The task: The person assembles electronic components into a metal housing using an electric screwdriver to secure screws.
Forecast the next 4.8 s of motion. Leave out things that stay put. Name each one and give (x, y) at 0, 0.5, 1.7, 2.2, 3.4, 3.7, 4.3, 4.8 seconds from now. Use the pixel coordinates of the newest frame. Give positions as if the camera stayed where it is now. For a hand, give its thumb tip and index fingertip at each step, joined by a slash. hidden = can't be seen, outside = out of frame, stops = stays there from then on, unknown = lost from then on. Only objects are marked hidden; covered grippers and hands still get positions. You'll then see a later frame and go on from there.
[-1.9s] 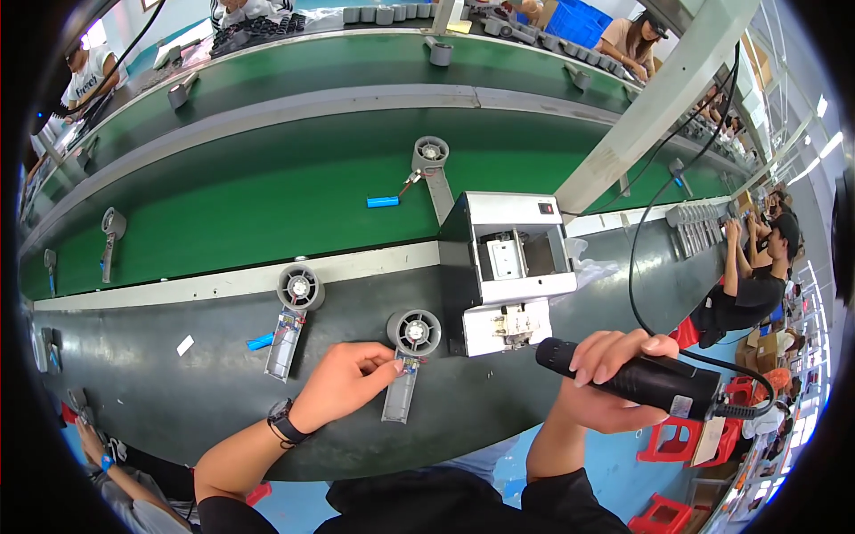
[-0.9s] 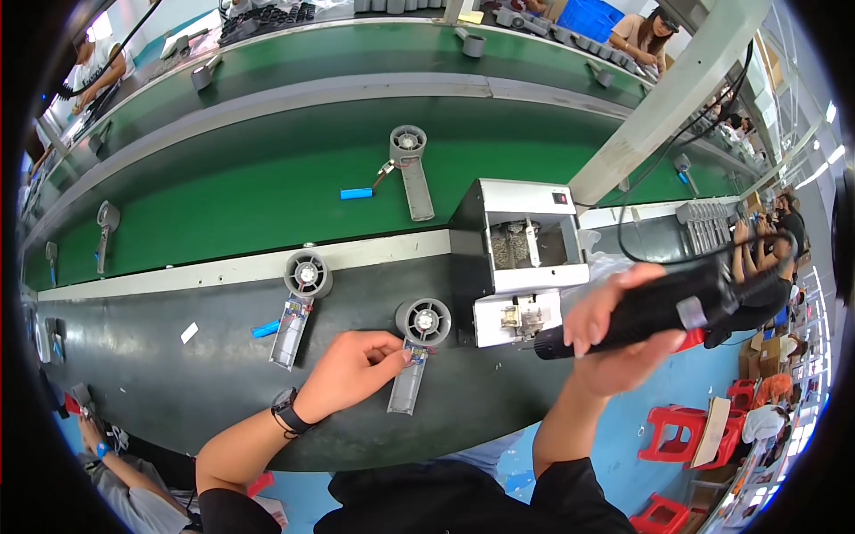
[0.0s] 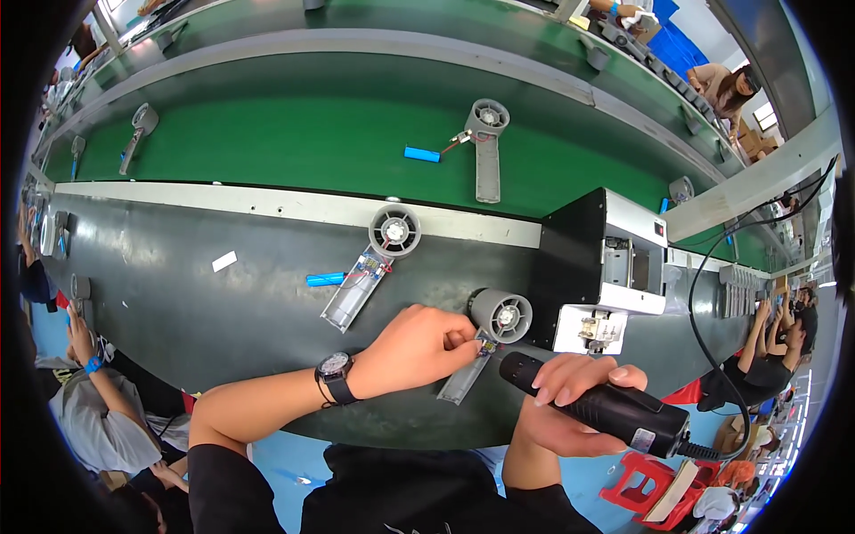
black electric screwdriver: (598, 406) (583, 418) (598, 415) (522, 360) (543, 380) (540, 380) (654, 400) (681, 393)
grey handheld fan housing with blue battery: (486, 340) (478, 341) (243, 115) stops
grey handheld fan housing with blue battery: (488, 143) (488, 143) (414, 134) (479, 236) (489, 289) (487, 289) (464, 311) (467, 329)
left hand: (474, 348)/(460, 349) (473, 346)/(459, 348) (412, 140)/(394, 124) (488, 264)/(486, 266) (493, 324)/(498, 320) (492, 321)/(499, 313) (469, 327)/(466, 330) (470, 341)/(461, 342)
right hand: (620, 458)/(621, 373) (580, 480)/(590, 390) (631, 440)/(613, 389) (498, 371)/(493, 317) (511, 384)/(518, 335) (505, 384)/(514, 336) (678, 429)/(666, 371) (687, 432)/(692, 356)

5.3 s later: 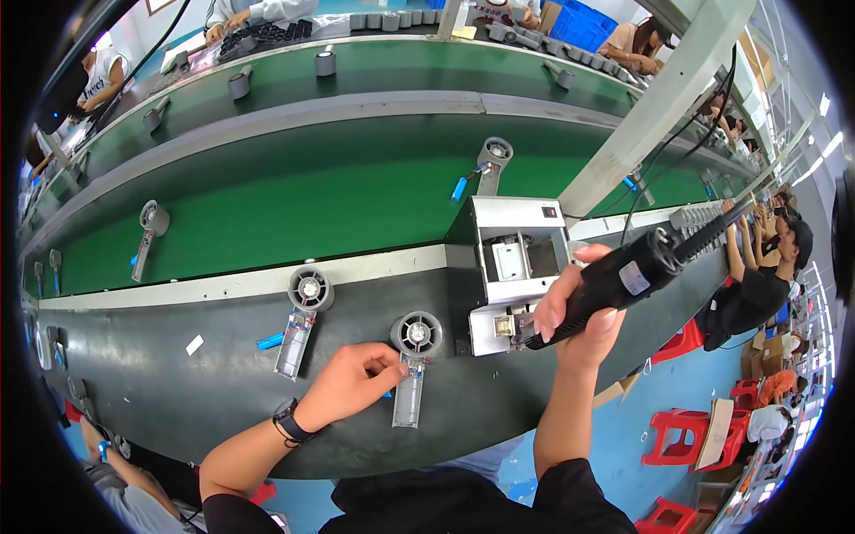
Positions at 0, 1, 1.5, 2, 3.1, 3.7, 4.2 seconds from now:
black electric screwdriver: (604, 287) (520, 393) (493, 409) (528, 419) (509, 387) (464, 363) (472, 362)
grey handheld fan housing with blue battery: (413, 362) (364, 355) (342, 354) (319, 361) (172, 220) stops
grey handheld fan housing with blue battery: (492, 168) (492, 168) (492, 168) (492, 168) (404, 184) (435, 286) (431, 301)
left hand: (403, 371)/(399, 375) (408, 371)/(397, 374) (408, 373)/(398, 374) (394, 366)/(387, 367) (391, 192)/(390, 177) (397, 333)/(395, 310) (401, 344)/(416, 335)
right hand: (614, 321)/(579, 248) (536, 430)/(534, 350) (494, 458)/(502, 370) (553, 462)/(556, 378) (500, 406)/(485, 358) (434, 367)/(427, 339) (439, 373)/(437, 342)

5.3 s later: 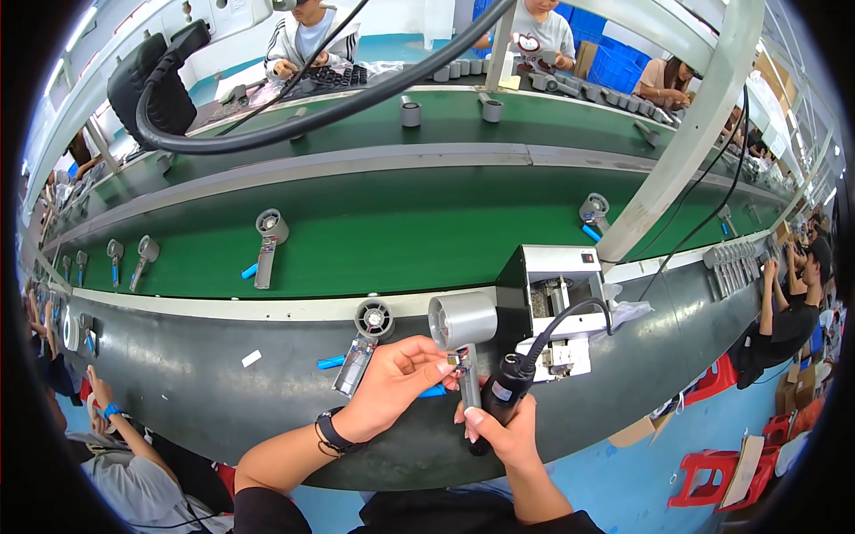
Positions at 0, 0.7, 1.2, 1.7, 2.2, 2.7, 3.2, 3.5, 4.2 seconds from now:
black electric screwdriver: (502, 399) (498, 400) (645, 401) (644, 378) (622, 321) (647, 392) (618, 310) (617, 300) (610, 382)
grey handheld fan housing with blue battery: (466, 348) (462, 354) (463, 365) (478, 372) (477, 375) (477, 371) (481, 372) (482, 373) (470, 372)
left hand: (445, 365)/(450, 361) (451, 370)/(464, 362) (451, 376)/(448, 376) (459, 386)/(454, 388) (459, 390)/(455, 390) (460, 389)/(455, 387) stops
right hand: (470, 411)/(469, 384) (472, 413)/(460, 392) (683, 423)/(665, 368) (648, 402)/(639, 339) (630, 337)/(601, 298) (659, 430)/(654, 358) (626, 337)/(584, 297) (619, 316)/(579, 287) (661, 395)/(628, 343)

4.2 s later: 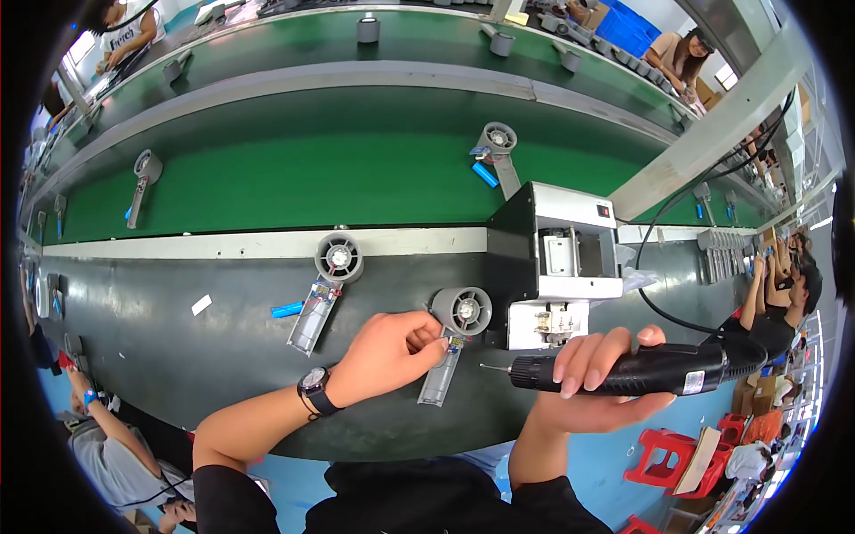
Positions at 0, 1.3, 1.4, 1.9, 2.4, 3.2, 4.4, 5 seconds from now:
black electric screwdriver: (621, 371) (581, 365) (581, 365) (573, 369) (553, 393) (544, 402) (564, 388) (497, 357)
grey handheld fan housing with blue battery: (453, 339) (400, 327) (401, 326) (404, 323) (406, 321) (399, 332) (192, 155) (192, 155)
grey handheld fan housing with blue battery: (501, 158) (501, 158) (501, 158) (501, 158) (501, 158) (501, 158) (348, 162) (457, 257)
left hand: (442, 346)/(434, 344) (443, 349)/(439, 349) (443, 349)/(439, 349) (442, 348)/(439, 348) (439, 351)/(435, 347) (439, 347)/(434, 343) (339, 165)/(329, 168) (458, 307)/(454, 277)
right hand: (674, 397)/(649, 329) (637, 388)/(613, 321) (637, 389)/(611, 321) (620, 401)/(601, 324) (562, 446)/(561, 359) (543, 459)/(548, 366) (602, 401)/(565, 358) (478, 363)/(461, 312)

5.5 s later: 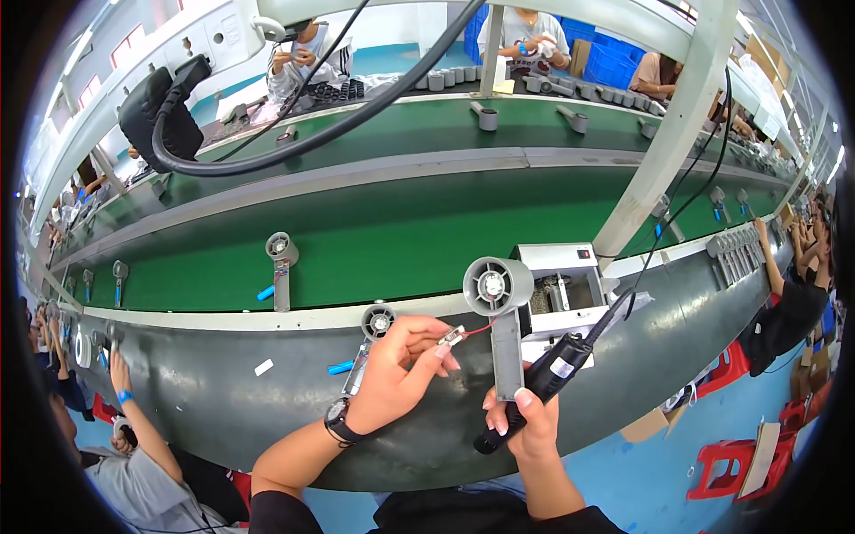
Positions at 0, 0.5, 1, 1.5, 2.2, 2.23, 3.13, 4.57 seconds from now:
black electric screwdriver: (537, 390) (533, 389) (519, 399) (517, 395) (648, 390) (646, 390) (638, 314) (565, 362)
grey handheld fan housing with blue battery: (502, 318) (492, 320) (469, 337) (466, 336) (468, 385) (469, 385) (474, 386) (476, 388)
left hand: (445, 355)/(443, 329) (458, 360)/(469, 357) (446, 355)/(458, 350) (451, 348)/(463, 340) (457, 396)/(454, 398) (457, 396)/(455, 398) (464, 397)/(462, 402) (469, 398)/(466, 400)
right hand: (522, 393)/(510, 361) (499, 394)/(498, 363) (481, 411)/(483, 375) (483, 408)/(476, 376) (672, 428)/(664, 357) (668, 429)/(662, 357) (662, 330)/(616, 291) (612, 368)/(570, 330)

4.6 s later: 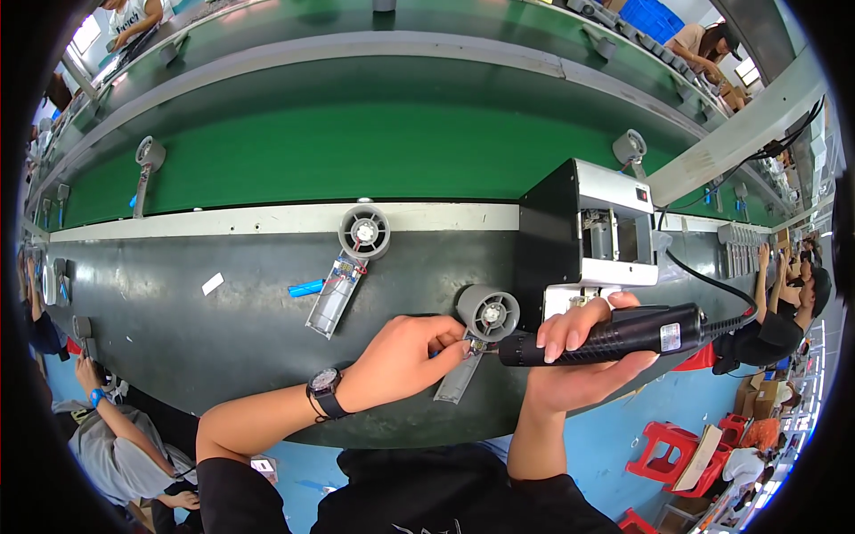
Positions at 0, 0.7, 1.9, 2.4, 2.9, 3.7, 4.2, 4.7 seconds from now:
black electric screwdriver: (604, 336) (602, 345) (599, 370) (582, 403) (578, 399) (616, 387) (487, 360) (666, 384)
grey handheld fan housing with blue battery: (477, 340) hidden (474, 335) (464, 338) (459, 341) (296, 124) stops
grey handheld fan housing with blue battery: (350, 264) (350, 264) (350, 264) (350, 264) (350, 264) (350, 264) (392, 277) (472, 302)
right hand: (657, 359)/(619, 295) (659, 373)/(622, 304) (646, 414)/(621, 330) (606, 466)/(600, 368) (609, 461)/(606, 364) (659, 407)/(642, 356) (458, 367)/(456, 335) (691, 404)/(687, 343)

